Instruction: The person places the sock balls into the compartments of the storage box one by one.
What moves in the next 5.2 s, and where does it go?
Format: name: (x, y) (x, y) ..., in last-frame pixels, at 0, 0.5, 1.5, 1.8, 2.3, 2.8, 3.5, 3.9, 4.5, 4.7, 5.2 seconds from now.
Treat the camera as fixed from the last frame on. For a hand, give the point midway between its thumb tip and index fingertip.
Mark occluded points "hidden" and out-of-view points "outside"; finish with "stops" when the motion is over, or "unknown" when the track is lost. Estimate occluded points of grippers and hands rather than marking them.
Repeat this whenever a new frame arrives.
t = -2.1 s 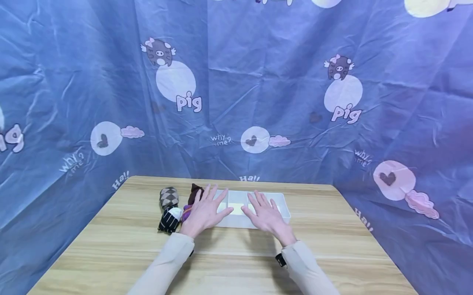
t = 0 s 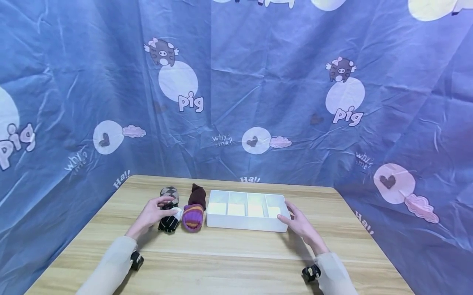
black and white striped sock ball: (170, 220) (171, 220) (176, 209) (182, 204) (195, 198) (204, 196) (219, 200) (219, 206) stops
left hand: (178, 207) (179, 215) (181, 203) (187, 197) (198, 191) (210, 189) (225, 195) (226, 202) (225, 205) (224, 203) (212, 200)

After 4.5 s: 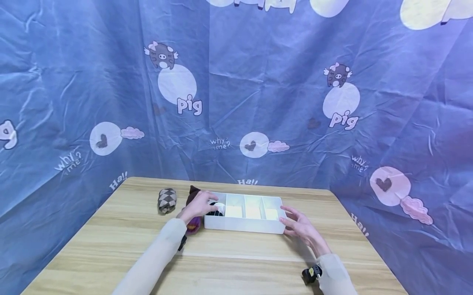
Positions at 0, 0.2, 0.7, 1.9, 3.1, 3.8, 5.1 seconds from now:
purple and orange sock ball: (194, 224) (194, 224) (194, 224) (190, 220) (190, 213) (204, 197) (234, 201)
left hand: (222, 206) (221, 205) (210, 202) (196, 215) (195, 208) (207, 192) (240, 195)

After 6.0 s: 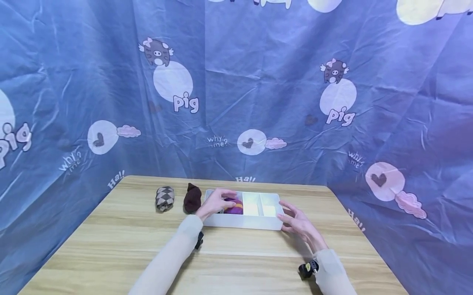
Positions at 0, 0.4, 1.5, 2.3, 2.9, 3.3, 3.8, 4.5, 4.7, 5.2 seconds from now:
left hand: (241, 201) (239, 198) (205, 196) (181, 196) (172, 191) (169, 190) (170, 192) (174, 201) (173, 201) (174, 194)

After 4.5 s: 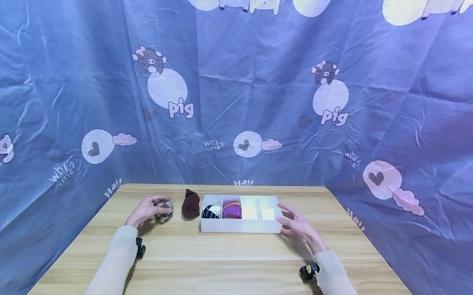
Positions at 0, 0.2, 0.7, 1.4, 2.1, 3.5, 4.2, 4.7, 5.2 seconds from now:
gray argyle sock ball: (163, 211) (163, 210) (165, 206) (183, 199) (206, 196) (237, 201) (249, 201) (251, 207) (250, 210)
left hand: (171, 207) (171, 207) (172, 200) (190, 194) (213, 191) (245, 196) (258, 198) (261, 205) (258, 206)

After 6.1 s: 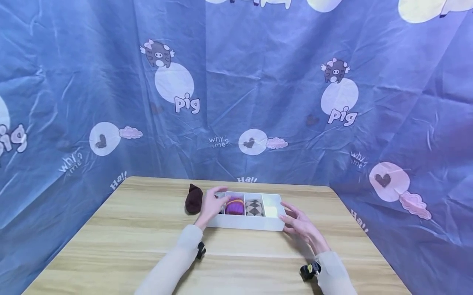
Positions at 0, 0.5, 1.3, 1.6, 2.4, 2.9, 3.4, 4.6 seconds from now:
dark brown sock ball: (194, 199) (194, 199) (192, 198) (192, 198) (192, 195) (195, 194) (201, 186) (243, 194)
left hand: (233, 194) (209, 191) (201, 191) (200, 194) (198, 192) (202, 188) (207, 181) (249, 188)

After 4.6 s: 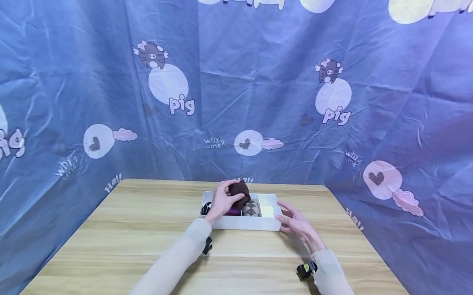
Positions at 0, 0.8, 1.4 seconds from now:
dark brown sock ball: (239, 195) (261, 197) (266, 200)
left hand: (246, 189) (266, 195) (271, 199)

